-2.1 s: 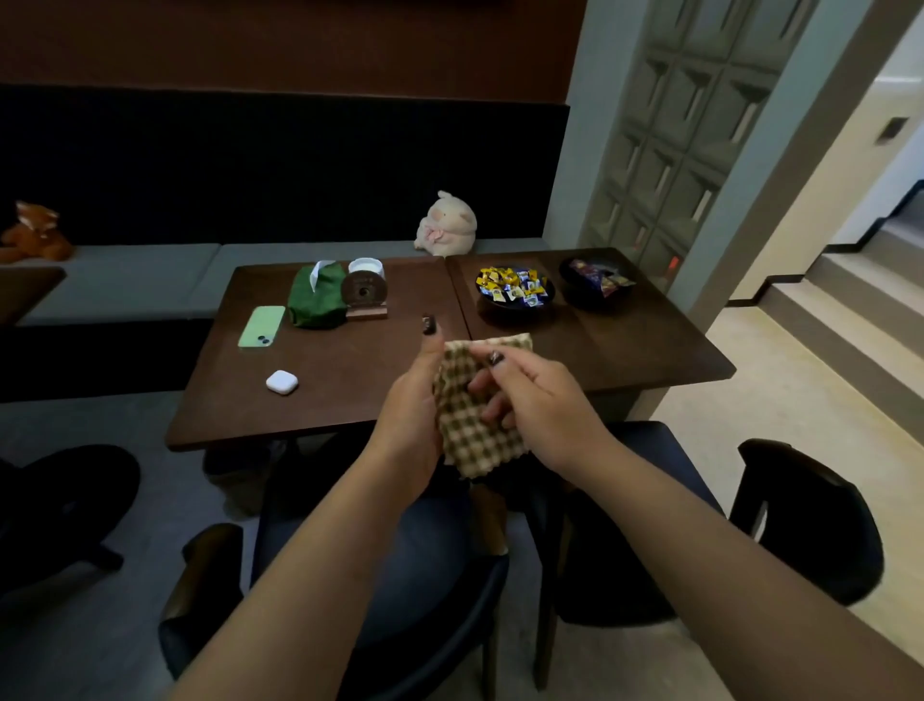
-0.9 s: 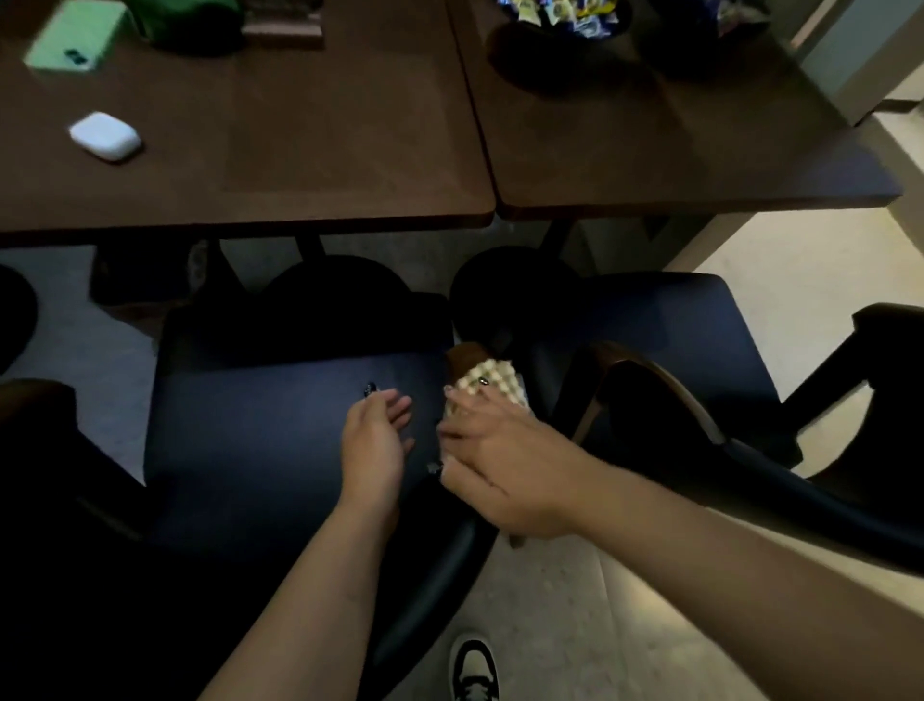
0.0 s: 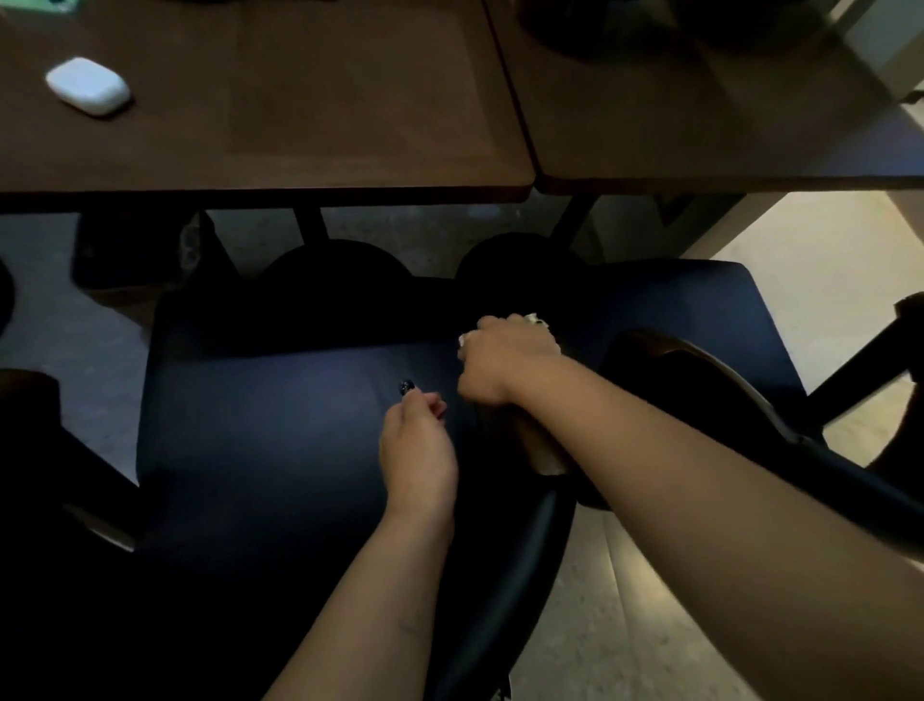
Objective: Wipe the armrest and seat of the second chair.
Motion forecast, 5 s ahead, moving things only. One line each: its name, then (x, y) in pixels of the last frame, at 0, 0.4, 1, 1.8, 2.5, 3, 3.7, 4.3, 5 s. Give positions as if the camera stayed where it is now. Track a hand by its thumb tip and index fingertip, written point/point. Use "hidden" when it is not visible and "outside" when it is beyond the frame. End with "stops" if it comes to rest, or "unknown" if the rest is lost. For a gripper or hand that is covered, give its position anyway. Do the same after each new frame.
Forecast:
checkered cloth: (531, 321) (477, 351) (490, 346) (512, 327) (546, 403) (564, 390) (497, 330) (521, 461) (512, 477)
left hand: (410, 389)/(445, 392) (472, 397)/(493, 404) (473, 395)/(496, 395) (494, 366)/(509, 374) (511, 341)/(499, 357) (497, 371)/(490, 364) (489, 334)/(486, 348) (483, 378)/(509, 408) (392, 700)/(407, 607)
right hand: (461, 382)/(464, 352) (471, 351)/(478, 343) (487, 329)/(475, 337) (522, 331)/(499, 339) (548, 414)/(519, 381) (571, 392)/(559, 386) (524, 336)/(505, 324) (524, 446)/(499, 432) (512, 480)/(513, 470)

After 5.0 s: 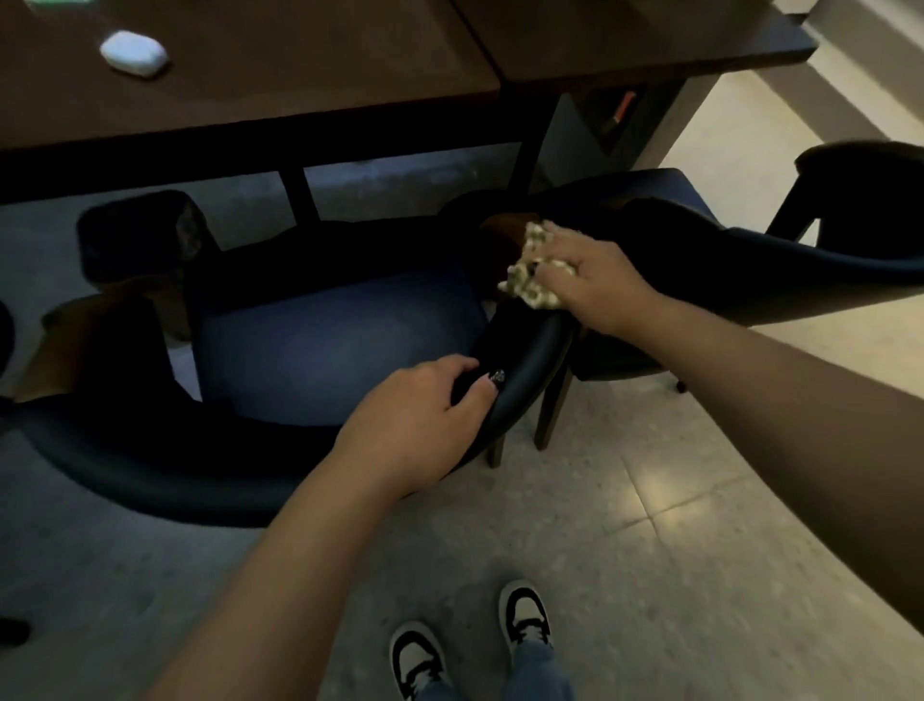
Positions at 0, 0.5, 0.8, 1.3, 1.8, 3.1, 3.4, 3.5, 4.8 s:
checkered cloth: (534, 275) (526, 289) (523, 304) (522, 297) (510, 338) (101, 275) (73, 292) (71, 282) (93, 343)
left hand: (494, 367)/(484, 347) (492, 367)/(476, 363) (488, 365)/(471, 364) (489, 363)/(471, 364) (377, 354)/(371, 332) outside/(71, 362) outside/(85, 336) outside/(75, 323) (47, 313)/(87, 316)
right hand: (535, 269)/(533, 277) (527, 280)/(530, 293) (524, 311)/(524, 319) (526, 278)/(530, 298) (486, 350)/(484, 372) (24, 293)/(55, 307) (59, 296)/(87, 305) (21, 315)/(52, 316) (78, 334)/(105, 318)

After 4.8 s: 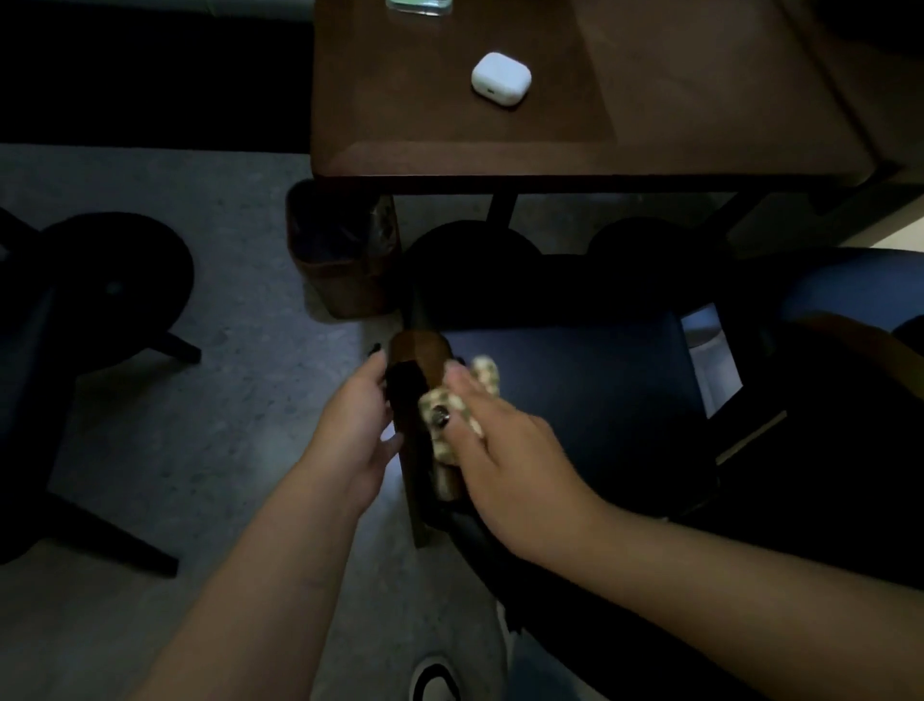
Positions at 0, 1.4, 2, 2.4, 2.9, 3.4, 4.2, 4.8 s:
checkered cloth: (450, 411) (464, 435) (505, 473) (489, 429) (618, 560) (627, 563) (727, 564) (868, 473)
left hand: (389, 356)/(424, 365) (414, 331)/(375, 359) (420, 331)/(382, 355) (420, 332)/(381, 353) (446, 426)/(425, 411) (446, 424)/(414, 416) (664, 530)/(591, 520) (620, 503)/(572, 523)
right hand: (453, 406)/(449, 377) (470, 428)/(468, 459) (498, 453)/(473, 468) (477, 436)/(474, 464) (637, 576)/(615, 597) (651, 575)/(606, 565) (727, 570)/(706, 576) (885, 515)/(854, 521)

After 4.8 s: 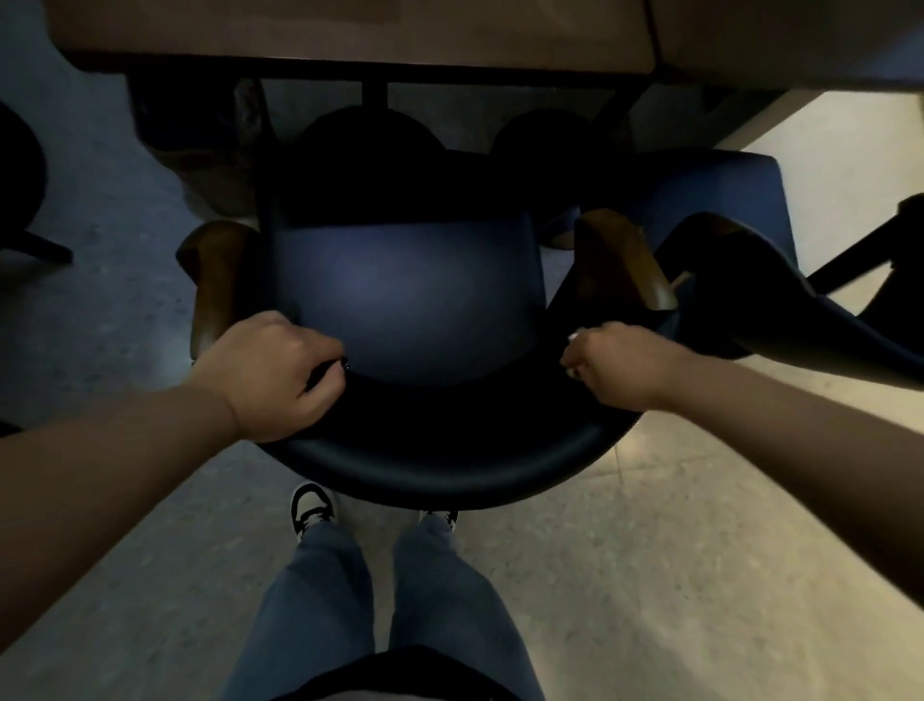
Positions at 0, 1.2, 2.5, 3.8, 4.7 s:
checkered cloth: (575, 338) hidden hidden (363, 405) (405, 411)
left hand: (342, 359)/(318, 377) (341, 358)/(317, 382) (336, 356)/(322, 361) (340, 355)/(358, 297) (343, 356)/(346, 348)
right hand: (574, 367)/(565, 374) (532, 331)/(543, 333) (328, 348)/(331, 354) (384, 408)/(370, 415) (409, 413)/(381, 401)

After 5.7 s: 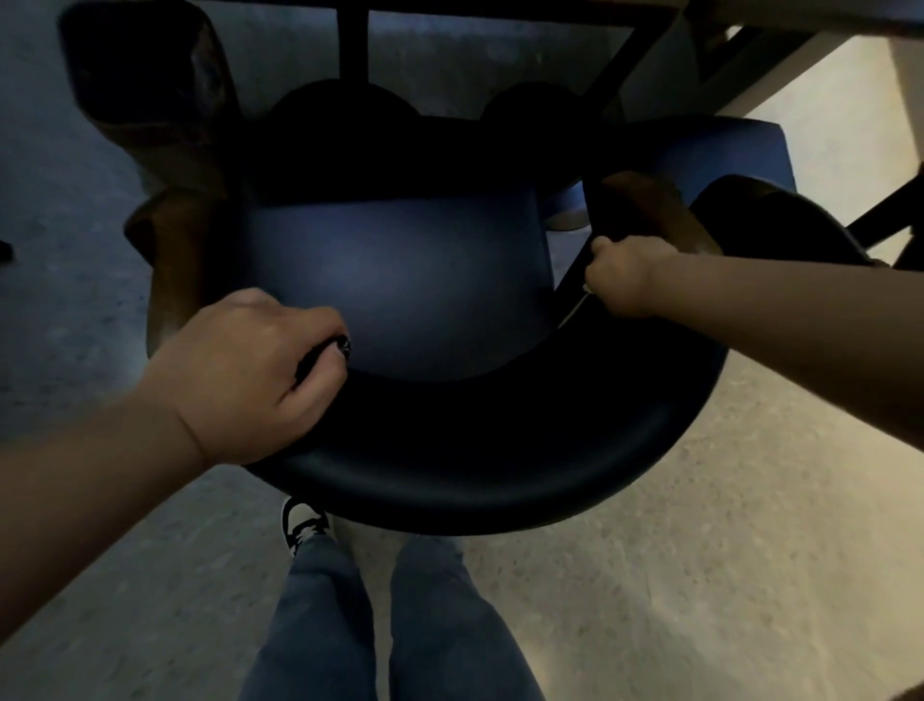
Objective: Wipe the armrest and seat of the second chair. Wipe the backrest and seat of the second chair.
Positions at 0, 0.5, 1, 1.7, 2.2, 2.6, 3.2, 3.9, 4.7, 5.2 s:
checkered cloth: hidden hidden (367, 361) (551, 326) (369, 374) (356, 417) (396, 390) (342, 374) (364, 442) (233, 605)
left hand: (342, 340)/(335, 354) (342, 345)/(333, 361) (340, 345)/(328, 361) (344, 344)/(331, 359) (343, 342)/(336, 349) (339, 342)/(326, 347) (391, 355)/(383, 342) (308, 330)/(303, 306) (331, 426)/(311, 375) (143, 315)/(216, 326)
right hand: (603, 287)/(594, 269) (525, 330)/(535, 316) (368, 355)/(387, 371) (563, 336)/(573, 325) (351, 381)/(373, 414) (327, 416)/(352, 431) (390, 354)/(377, 358) (355, 405)/(367, 359) (331, 509)/(361, 396) (195, 627)/(153, 593)

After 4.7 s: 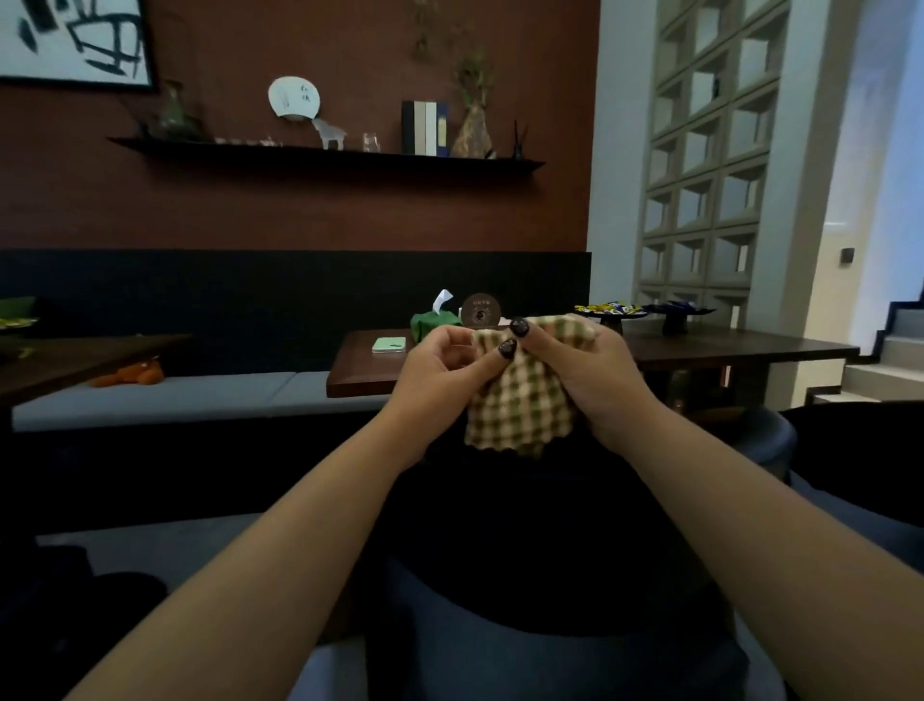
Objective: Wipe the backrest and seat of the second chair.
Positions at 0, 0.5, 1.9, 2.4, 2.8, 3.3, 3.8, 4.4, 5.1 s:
checkered cloth: (523, 387) (469, 394) (447, 521) (447, 463) (452, 515) (473, 460) (462, 505) (475, 570) (529, 497)
left hand: (506, 352)/(494, 345) (401, 404)/(429, 419) (400, 428)/(420, 444) (398, 433)/(414, 447) (398, 433)/(409, 447) (392, 429)/(404, 452) (392, 432)/(401, 455) (391, 430)/(404, 453) (418, 448)/(431, 429)
right hand: (515, 329)/(517, 332) (448, 406)/(438, 369) (413, 589)/(414, 554) (402, 496)/(396, 451) (404, 535)/(402, 508) (432, 510)/(420, 477) (452, 551)/(429, 511) (467, 597)/(461, 570) (516, 553)/(486, 500)

